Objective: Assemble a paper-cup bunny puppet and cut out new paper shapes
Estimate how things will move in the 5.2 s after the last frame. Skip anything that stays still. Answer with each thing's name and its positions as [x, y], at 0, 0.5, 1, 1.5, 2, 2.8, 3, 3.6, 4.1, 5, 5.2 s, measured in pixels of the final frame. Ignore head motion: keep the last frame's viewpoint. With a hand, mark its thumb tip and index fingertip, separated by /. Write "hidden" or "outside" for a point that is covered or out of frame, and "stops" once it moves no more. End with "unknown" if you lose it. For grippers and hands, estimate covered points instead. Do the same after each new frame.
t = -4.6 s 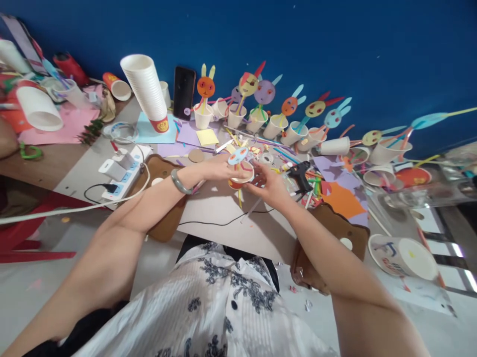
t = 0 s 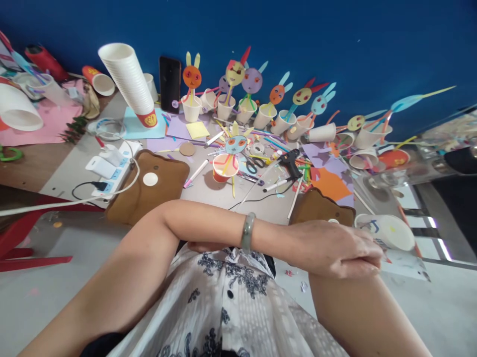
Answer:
short yellow strip: [233, 186] [233, 186] [233, 186] [233, 186] [233, 186] [233, 186] [232, 181] [252, 163] [237, 164] stops

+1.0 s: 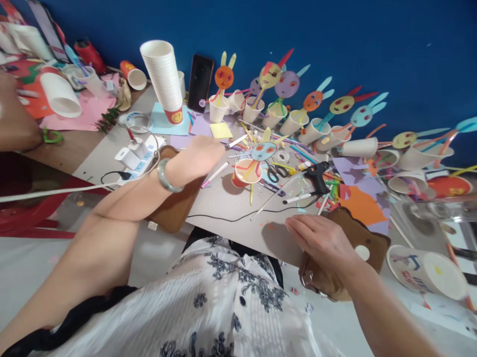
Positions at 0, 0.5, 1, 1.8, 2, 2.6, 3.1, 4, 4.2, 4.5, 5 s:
short yellow strip: [251, 195] [251, 195] [251, 195] [251, 195] [252, 188] [276, 172] [265, 173] stops
left hand: [211, 154]/[213, 164] [209, 177]/[210, 174] [212, 177]/[209, 184] [236, 204]/[237, 207] [243, 200]/[242, 204] [245, 197]/[246, 200] [254, 199]/[252, 201] [249, 206]/[250, 199] stops
right hand: [291, 226]/[286, 227] [288, 209]/[289, 212] [286, 203]/[288, 206] [269, 195]/[268, 194] [254, 202]/[254, 203] [275, 192]/[273, 192] [252, 198]/[259, 200] [259, 194]/[262, 198] [259, 195]/[262, 197] [290, 174]/[308, 176] [301, 169]/[305, 172]

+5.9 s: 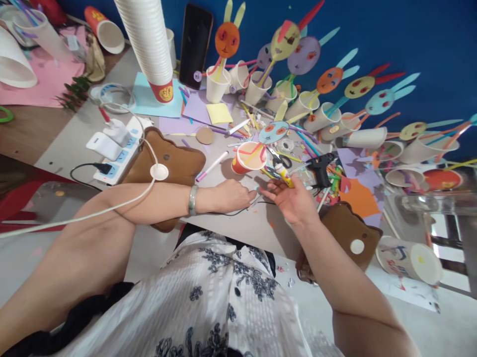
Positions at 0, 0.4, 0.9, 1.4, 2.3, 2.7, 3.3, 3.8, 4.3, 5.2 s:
yellow glue stick: [284, 176] [296, 173] [303, 186] [287, 181] [286, 186] [277, 191] [278, 186] [266, 187] [268, 185] [275, 185]
right hand: [289, 167]/[277, 177] [304, 167]/[291, 174] [313, 178]/[295, 188] [290, 173]/[276, 180] [293, 180]/[287, 188] [270, 192]/[273, 188] [274, 186]/[275, 183] [261, 190]/[262, 184] [263, 188]/[264, 184] [269, 185]/[271, 181]

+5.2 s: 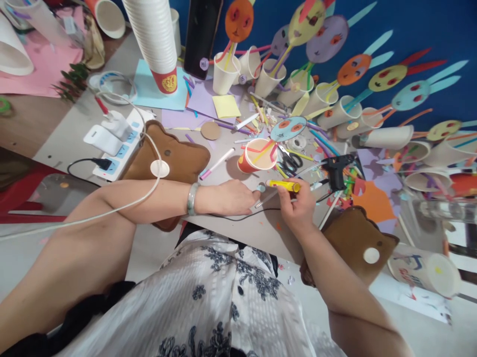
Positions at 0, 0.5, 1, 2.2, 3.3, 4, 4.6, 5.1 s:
yellow glue stick: [284, 185] [269, 189] [273, 191] [282, 189] [278, 191] [276, 190] [283, 189] [281, 191]
right hand: [277, 185]/[279, 181] [262, 190]/[264, 185] [265, 192]/[267, 188] [276, 191]/[280, 184] [272, 194]/[273, 188] [271, 193]/[271, 187] [277, 192]/[280, 184] [277, 193]/[276, 187]

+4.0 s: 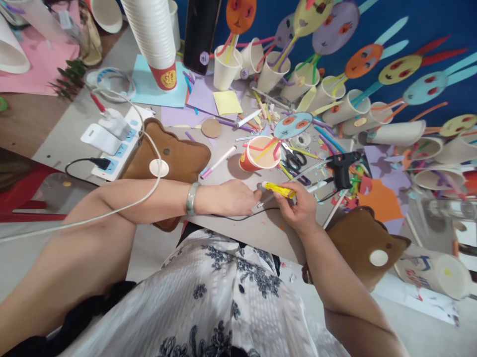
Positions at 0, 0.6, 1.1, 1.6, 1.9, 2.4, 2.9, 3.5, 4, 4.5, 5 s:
yellow glue stick: [279, 189] [286, 188] [284, 190] [279, 192] [284, 188] [284, 188] [285, 188] [291, 188] [286, 189] [289, 188] [306, 175]
right hand: [273, 193]/[274, 186] [280, 191]/[283, 183] [280, 193]/[279, 187] [274, 195]/[271, 189] [280, 192]/[280, 185] [280, 192]/[280, 186] [280, 193]/[281, 186] [286, 190]/[288, 184] [280, 192]/[282, 187] [283, 190]/[286, 185] [304, 178]/[313, 177]

